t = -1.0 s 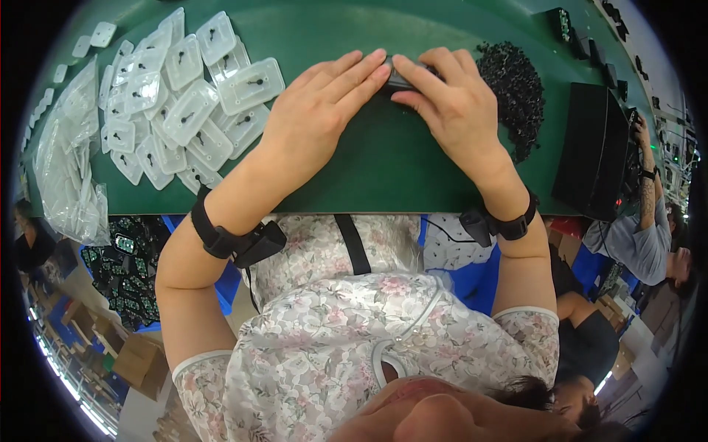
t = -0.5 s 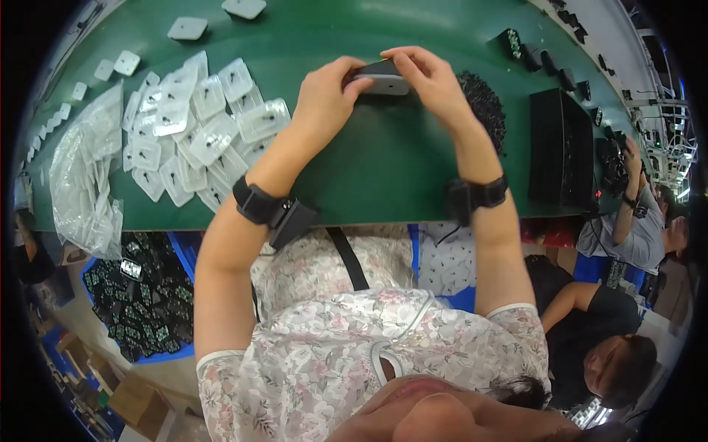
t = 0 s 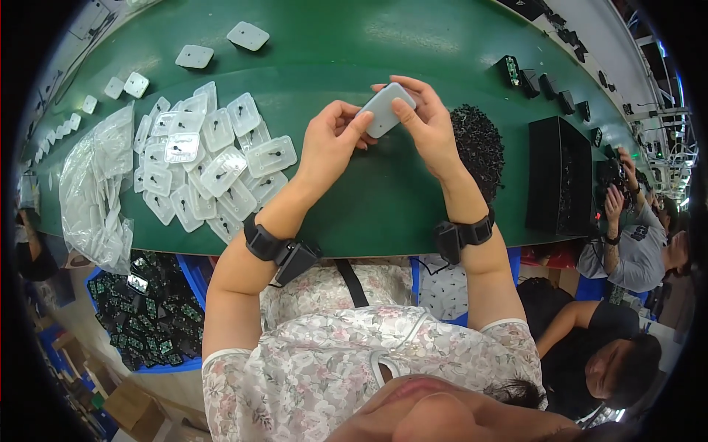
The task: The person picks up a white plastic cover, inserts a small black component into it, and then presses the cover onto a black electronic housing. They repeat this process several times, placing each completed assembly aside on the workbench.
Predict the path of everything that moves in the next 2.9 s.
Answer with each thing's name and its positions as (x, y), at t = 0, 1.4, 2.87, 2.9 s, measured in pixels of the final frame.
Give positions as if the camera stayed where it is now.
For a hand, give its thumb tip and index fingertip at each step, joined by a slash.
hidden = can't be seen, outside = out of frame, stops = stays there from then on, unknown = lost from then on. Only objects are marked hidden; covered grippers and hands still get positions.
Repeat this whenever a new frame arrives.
black housing with white cover: (387, 109) (374, 30) stops
white plastic cover: (183, 147) (182, 126) (365, 122) (365, 123)
left hand: (370, 114)/(367, 116) (186, 147)/(163, 130) (366, 124)/(369, 117) (366, 125)/(369, 119)
right hand: (392, 103)/(389, 81) (451, 44)/(457, 37) (383, 117)/(384, 114) (383, 121)/(384, 116)

